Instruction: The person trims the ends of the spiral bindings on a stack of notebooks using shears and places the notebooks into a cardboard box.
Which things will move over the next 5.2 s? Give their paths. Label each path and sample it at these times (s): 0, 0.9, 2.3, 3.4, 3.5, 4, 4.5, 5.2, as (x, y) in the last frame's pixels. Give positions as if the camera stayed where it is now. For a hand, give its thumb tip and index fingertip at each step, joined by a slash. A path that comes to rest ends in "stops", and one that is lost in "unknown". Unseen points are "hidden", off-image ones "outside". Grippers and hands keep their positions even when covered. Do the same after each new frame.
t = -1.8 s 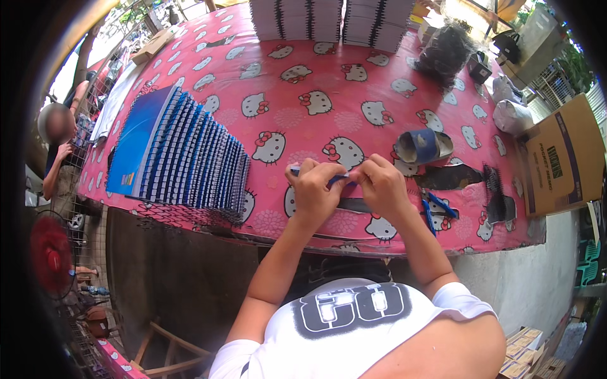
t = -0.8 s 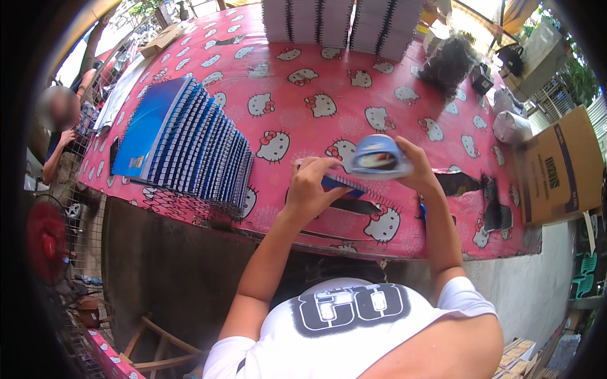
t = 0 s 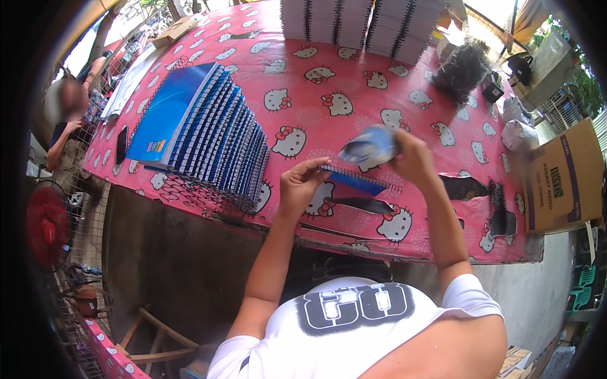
blue spiral notebook: (353, 180) (343, 160) (178, 107) (177, 108) (175, 107) (177, 105) (178, 107) (188, 105)
stack of blue spiral notebooks: (204, 135) (204, 135) (204, 135) (209, 147) (209, 147) (209, 144) stops
blue slide sandal: (370, 147) (446, 171) stops
blue-handled cutters: hidden (364, 200) (390, 186) stops
left hand: (327, 175)/(327, 158) (333, 179)/(330, 172) (111, 131)/(145, 121) (108, 198)/(101, 136) (120, 177)/(103, 132) (126, 161)/(108, 127) (145, 173)/(107, 152) (113, 168)/(151, 118)
right hand: (395, 155)/(392, 138) (364, 215)/(369, 182) (211, 51)/(210, 55) (252, 32)/(237, 66) (249, 35)/(246, 78) (248, 36)/(253, 78) (258, 43)/(250, 83) (230, 140)/(257, 67)

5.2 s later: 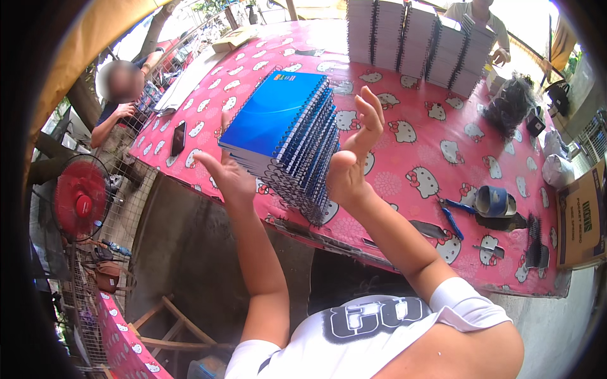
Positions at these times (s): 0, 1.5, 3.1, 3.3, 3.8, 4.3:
blue spiral notebook: (275, 112) (276, 108) (266, 114) (264, 113) (288, 92) (340, 69)
stack of blue spiral notebooks: (294, 152) (294, 151) (289, 153) (287, 153) (305, 134) (346, 109)
left hand: (188, 156)/(232, 116) (259, 134)/(280, 126) (287, 187)/(292, 176) (289, 188)/(291, 177) (303, 170)/(309, 154) (323, 129)/(338, 126)
right hand: (343, 153)/(361, 92) (330, 156)/(350, 111) (330, 174)/(340, 167) unknown

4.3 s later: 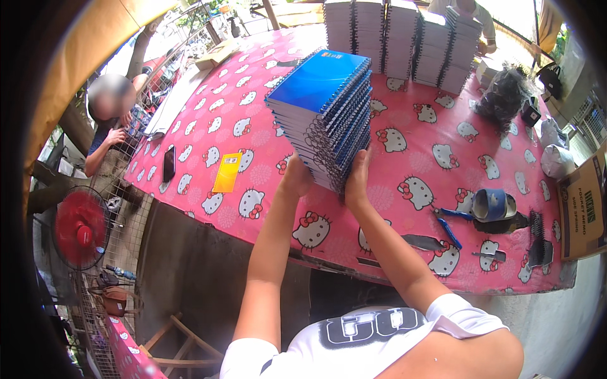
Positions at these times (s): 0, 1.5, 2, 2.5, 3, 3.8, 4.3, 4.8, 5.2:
blue-handled cutters: (447, 221) (361, 130) (350, 123) (358, 129) (357, 135) (351, 141) (353, 142) (351, 149) (352, 152)
left hand: (307, 145)/(323, 140) (314, 125)/(303, 117) (314, 127)/(304, 117) (311, 127)/(302, 125) (303, 126)/(290, 123) (315, 131)/(298, 124) (320, 139)/(302, 128) (317, 143)/(302, 136) (321, 148)/(305, 139)
right hand: (361, 151)/(369, 142) (362, 142)/(376, 117) (345, 139)/(369, 107) (349, 141)/(383, 117) (346, 151)/(382, 133) (341, 157)/(377, 143) (340, 158)/(375, 143) (340, 163)/(374, 147) (343, 163)/(376, 150)

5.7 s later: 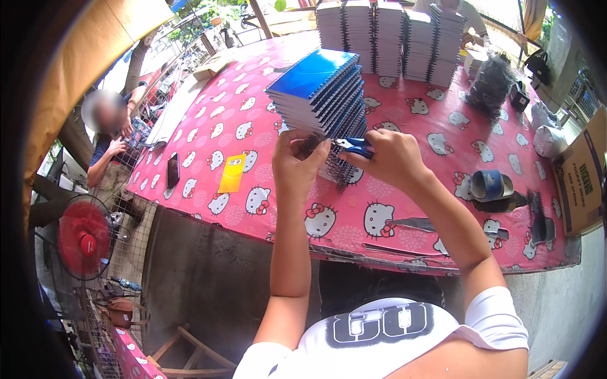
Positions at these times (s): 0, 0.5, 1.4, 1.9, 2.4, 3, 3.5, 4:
blue-handled cutters: (354, 145) (353, 149) (355, 157) (355, 160) (356, 164) (361, 167) (363, 166) (360, 171)
bunch of black spiral offcuts: (303, 148) (304, 151) (308, 158) (307, 160) (308, 164) (308, 168) (313, 170) (317, 173)
left hand: (327, 140)/(309, 135) (325, 145)/(310, 139) (329, 154)/(313, 145) (329, 157)/(311, 148) (328, 159)/(314, 153) (329, 162)/(314, 158) (332, 166)/(317, 161) (336, 169)/(319, 163)
right hand: (345, 159)/(372, 145) (346, 164)/(372, 150) (349, 170)/(373, 158) (351, 172)/(375, 163) (353, 178)/(376, 169) (356, 174)/(379, 165) (357, 176)/(378, 163) (356, 179)/(377, 169)

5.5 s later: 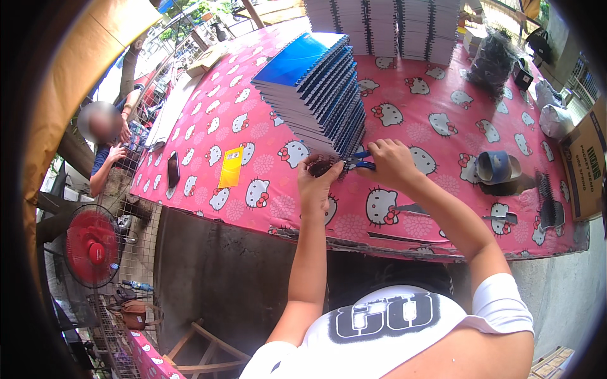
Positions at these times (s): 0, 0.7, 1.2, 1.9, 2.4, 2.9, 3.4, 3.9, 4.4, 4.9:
blue-handled cutters: (358, 161) (367, 167) (367, 169) (365, 168) (367, 166) (364, 171) (386, 169) (433, 173) stops
bunch of black spiral offcuts: (321, 168) (318, 171) (320, 173) (326, 179) (328, 176) (328, 177) (334, 181) (368, 198) (366, 181) (502, 63)
left hand: (339, 163)/(318, 155) (336, 166)/(318, 159) (337, 169)/(319, 162) (342, 177)/(322, 167) (344, 177)/(326, 167) (341, 175)/(327, 167) (347, 182)/(337, 176) (372, 201)/(349, 168) (348, 202)/(346, 196) (376, 226)/(369, 199)
right hand: (360, 168)/(376, 155) (364, 175)/(381, 166) (365, 179)/(381, 169) (363, 178)/(379, 160) (367, 177)/(381, 158) (365, 180)/(382, 165) (387, 184)/(405, 167) (369, 223)/(357, 179) (357, 196)/(361, 188) (495, 46)/(496, 45)

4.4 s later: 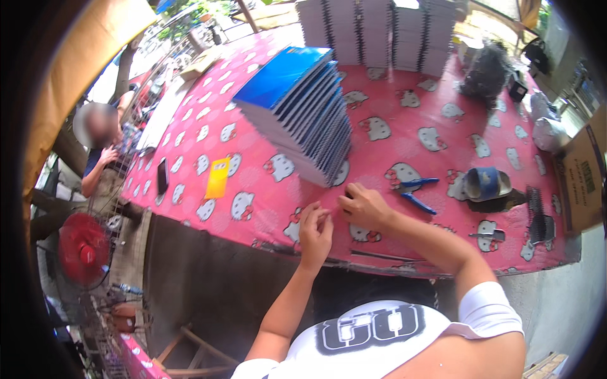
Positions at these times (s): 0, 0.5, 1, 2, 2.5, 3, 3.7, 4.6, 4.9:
blue-handled cutters: (412, 190) (412, 190) (412, 190) (412, 190) (412, 190) (407, 192) (314, 127) stops
bunch of black spiral offcuts: (348, 197) (493, 74) hidden hidden hidden hidden hidden hidden hidden
left hand: (329, 218)/(328, 212) (358, 241)/(351, 215) (383, 163)/(371, 150) (479, 23)/(480, 23) (501, 89)/(500, 88) (284, 84)/(294, 58) (317, 77)/(332, 59) (321, 84)/(320, 84) (323, 87)/(319, 86)
right hand: (339, 212)/(343, 204) (486, 57)/(487, 55) (484, 31)/(487, 29) (480, 25)/(476, 25) (498, 28)/(497, 26) (414, 216)/(411, 180) (319, 148)/(325, 111) stops

